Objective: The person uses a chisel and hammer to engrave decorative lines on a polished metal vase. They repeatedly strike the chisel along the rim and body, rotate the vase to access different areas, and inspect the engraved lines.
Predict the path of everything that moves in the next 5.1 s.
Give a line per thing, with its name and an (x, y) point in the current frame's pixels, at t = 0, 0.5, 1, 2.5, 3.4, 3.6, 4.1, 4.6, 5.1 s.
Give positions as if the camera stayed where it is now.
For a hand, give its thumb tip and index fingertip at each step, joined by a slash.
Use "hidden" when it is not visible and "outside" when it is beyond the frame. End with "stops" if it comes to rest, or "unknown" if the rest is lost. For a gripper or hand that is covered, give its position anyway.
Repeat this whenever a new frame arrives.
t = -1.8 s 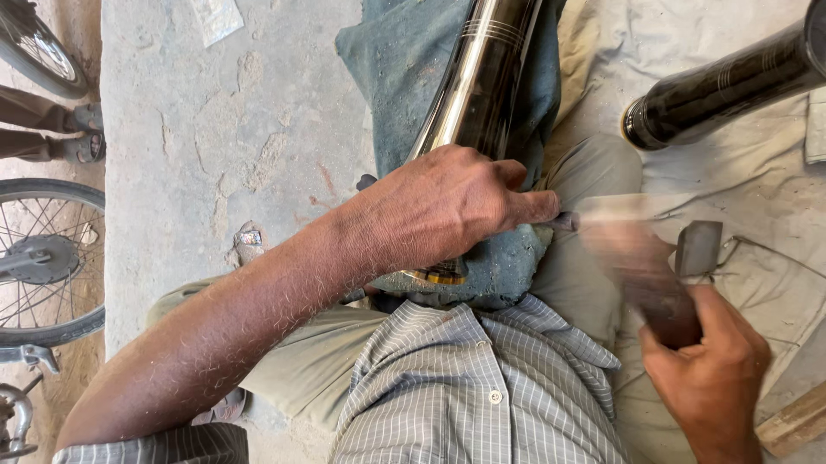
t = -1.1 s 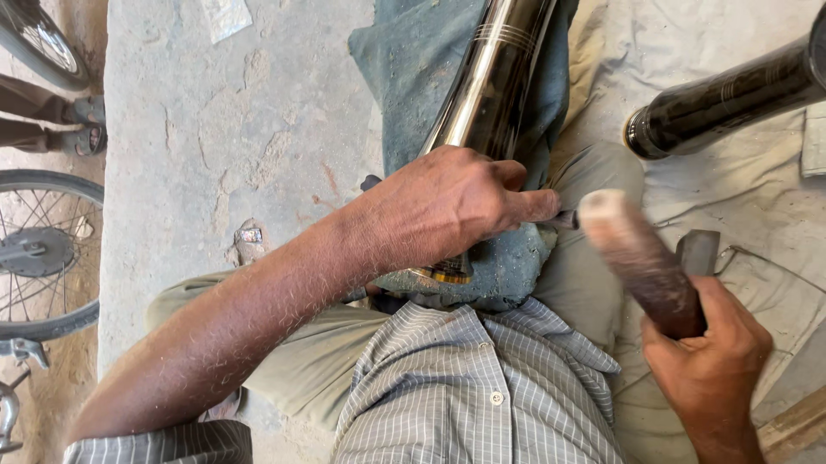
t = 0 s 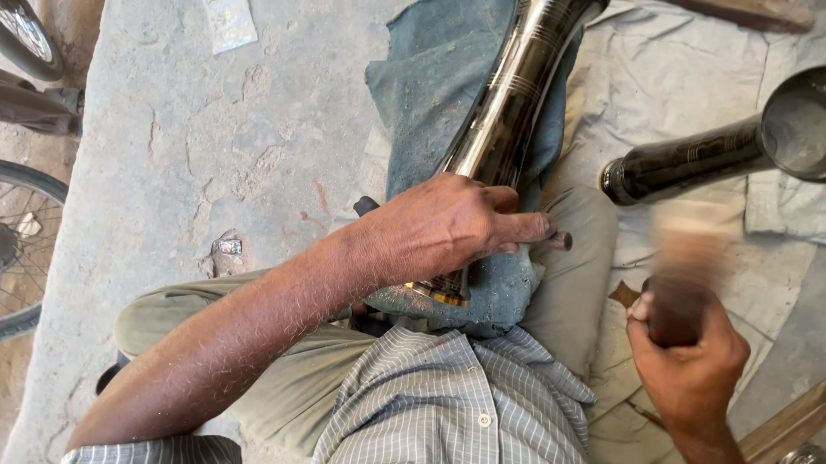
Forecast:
steel chisel: (552, 241) (547, 244) (540, 242) (515, 223) (486, 218) (479, 216) (482, 203) (471, 200) (466, 197)
wooden stick mallet: (684, 277) (708, 276) (672, 267) (773, 222) (602, 214) (595, 209) (635, 161) (628, 151) (574, 174)
left hand: (515, 231)/(551, 218) (513, 239)/(552, 227) (508, 240)/(542, 226) (494, 243)/(528, 207) (483, 236)/(508, 198) (479, 234)/(499, 195) (473, 228)/(491, 185) (465, 226)/(480, 179) (464, 226)/(474, 183)
right hand: (638, 313)/(663, 296) (642, 304)/(667, 299) (650, 297)/(676, 280) (672, 278)/(692, 257) (650, 258)/(663, 214) (652, 254)/(666, 204) (644, 228)/(664, 177) (661, 229)/(673, 183) (657, 223)/(663, 173)

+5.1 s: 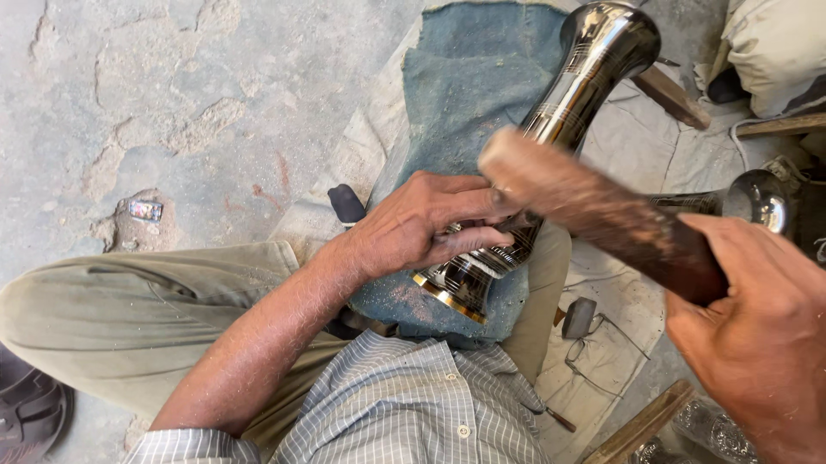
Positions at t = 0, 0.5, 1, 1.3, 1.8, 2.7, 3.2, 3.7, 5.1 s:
steel chisel: (512, 219) (509, 211) (496, 205) (489, 202) (454, 132) (557, 268) (564, 277) stops
wooden stick mallet: (607, 217) (677, 167) (576, 212) (641, 149) (604, 216) (590, 292) (606, 345) (621, 338) (575, 316)
left hand: (506, 247)/(523, 207) (500, 243)/(510, 207) (493, 239)/(495, 205) (492, 233)/(494, 197) (466, 153)/(453, 116) (544, 273)/(568, 255) (539, 250)/(574, 256) (539, 248)/(573, 256) (544, 245)/(576, 247)
right hand: (676, 274)/(691, 234) (662, 265)/(678, 233) (660, 264)/(672, 225) (636, 235)/(655, 197) (554, 283)/(568, 256) (532, 335)/(542, 317) (540, 367)/(559, 366) (553, 362)/(572, 357) (557, 351)/(575, 352)

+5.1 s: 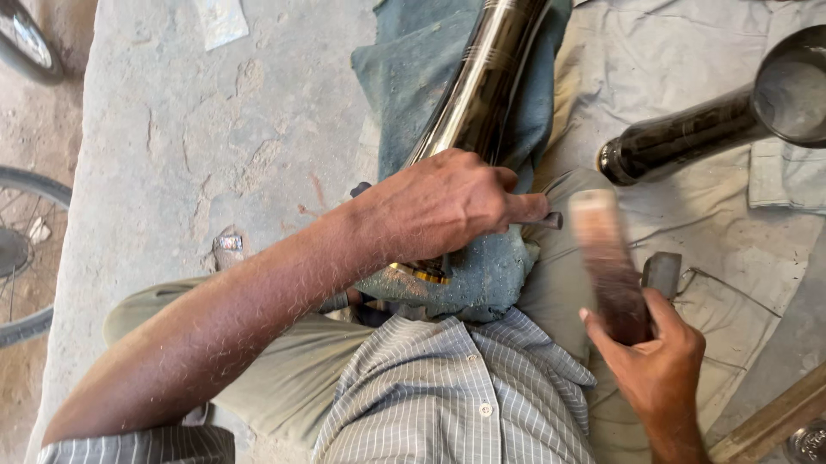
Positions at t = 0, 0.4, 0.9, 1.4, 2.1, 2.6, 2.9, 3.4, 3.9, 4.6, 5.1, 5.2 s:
steel chisel: (543, 220) (542, 219) (540, 217) (536, 218) (526, 214) (519, 209) (518, 212) (510, 205) (505, 202) (488, 193) (475, 195) (481, 191)
wooden stick mallet: (612, 271) (642, 264) (681, 267) (622, 263) (723, 264) (667, 242) (688, 231) (736, 220) (671, 227) (784, 201) (644, 213) (777, 192)
left hand: (508, 195)/(555, 191) (505, 201)/(551, 192) (500, 208)/(541, 195) (491, 203)/(538, 196) (499, 223)/(534, 196) (495, 223)/(528, 192) (495, 226)/(523, 195) (489, 224)/(509, 191) (483, 227)/(507, 188) (477, 214)/(492, 180) (470, 213)/(491, 181) (467, 213)/(494, 174)
right hand: (596, 313)/(618, 311) (600, 308)/(622, 299) (603, 300)/(624, 297) (609, 297)/(629, 300) (617, 288)/(637, 288) (632, 285)/(653, 274) (632, 278)/(659, 270) (639, 274)/(669, 264) (648, 269)/(671, 254) (650, 252)/(673, 234) (663, 244)/(686, 222) (657, 239)/(684, 220)

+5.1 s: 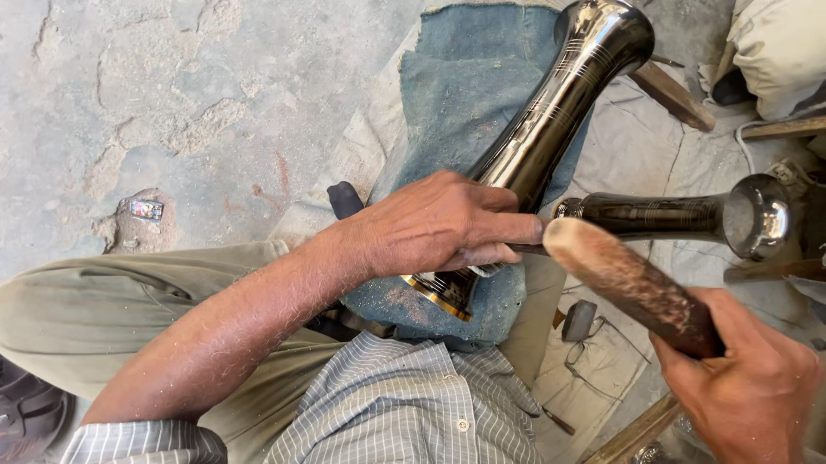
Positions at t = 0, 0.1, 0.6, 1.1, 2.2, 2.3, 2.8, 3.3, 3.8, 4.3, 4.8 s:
steel chisel: (527, 247) (537, 246) (531, 244) (473, 184) (571, 281) (570, 282) (570, 280) (568, 279) (567, 272) stops
wooden stick mallet: (635, 286) (752, 300) (666, 287) (657, 248) (652, 350) (617, 333) (634, 330) (640, 336) (607, 318) (635, 322) (590, 305)
left hand: (521, 264)/(543, 237) (520, 264)/(553, 233) (512, 259)/(547, 228) (497, 205)/(488, 188) (545, 247)/(579, 256) (547, 252)/(583, 258) (538, 253)/(578, 259) (542, 249)/(574, 257) (534, 249)/(577, 250) (540, 250)/(573, 248) (534, 250)/(567, 248)
right hand: (647, 316)/(669, 302) (650, 313)/(674, 302) (666, 321)/(694, 306) (601, 306)/(621, 291) (557, 359)/(577, 352) (544, 365)/(566, 353) (558, 353)/(578, 342) (562, 353)/(583, 345) (571, 350)/(590, 338) (579, 347)/(599, 335) (581, 344)/(600, 335)

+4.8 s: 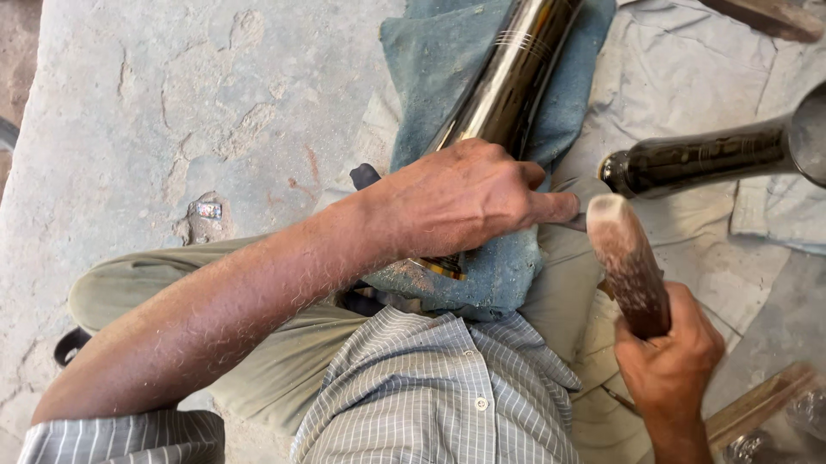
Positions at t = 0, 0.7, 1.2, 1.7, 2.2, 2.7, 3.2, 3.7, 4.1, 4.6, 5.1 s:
steel chisel: (568, 223) (565, 221) (559, 215) (553, 209) (548, 206) (544, 201) (526, 200) (519, 193) (509, 188) (501, 179) (489, 173)
wooden stick mallet: (630, 266) (647, 257) (752, 286) (684, 243) (672, 234) (766, 256) (638, 211) (740, 197) (757, 191) (808, 169) (676, 187)
left hand: (527, 202)/(570, 197) (530, 195)/(573, 193) (525, 209)/(562, 193) (516, 209)/(557, 192) (517, 214)/(551, 190) (514, 217)/(548, 185) (512, 218)/(552, 178) (502, 213)/(534, 171) (497, 210)/(524, 167) (490, 204)/(513, 158) (481, 200)/(502, 156)
right hand: (621, 309)/(643, 298) (634, 296)/(661, 281) (640, 283)/(668, 264) (657, 282)/(680, 261) (668, 282)/(691, 265) (658, 260)/(684, 235) (658, 252)/(677, 221) (671, 251)/(697, 224) (722, 254)/(762, 225) (727, 255)/(760, 232) (736, 244)/(754, 214)

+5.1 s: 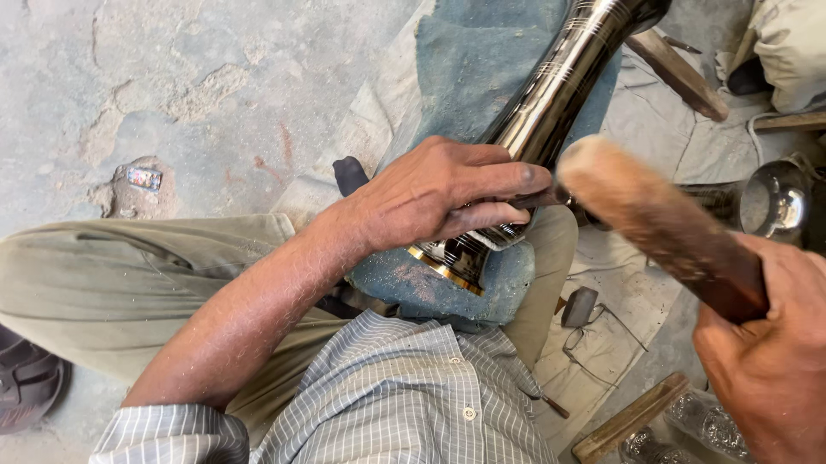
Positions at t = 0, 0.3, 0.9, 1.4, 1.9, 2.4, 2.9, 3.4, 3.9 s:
polished dark metal vase: (538, 113) (538, 113) (538, 113) (538, 113) (538, 113) (538, 113) (538, 113) (492, 119) (350, 191)
steel chisel: (534, 198) (529, 197) (524, 193) (510, 196) (411, 153) (591, 336) (611, 166) (510, 55) hidden
wooden stick mallet: (667, 232) (788, 209) (694, 215) (652, 224) (661, 270) hidden hidden hidden hidden
small thin engraving scriber: (555, 406) (555, 406) (555, 406) (555, 406) (555, 406) (555, 406) (552, 397) (559, 386) (571, 332)
left hand: (524, 223)/(548, 184) (522, 220)/(545, 179) (517, 220)/(541, 173) (506, 218)/(519, 179) (439, 192)/(429, 151) (562, 344)/(587, 317) (558, 167)/(609, 158) (542, 107)/(494, 58) (455, 239)/(356, 99)
right hand: (710, 287)/(729, 264) (716, 279)/(731, 254) (736, 293)/(742, 250) (727, 287)/(730, 236) (601, 307)/(619, 298) (510, 362)/(514, 339) (557, 395)/(557, 380) (547, 379)/(555, 370) (566, 332)/(570, 323)

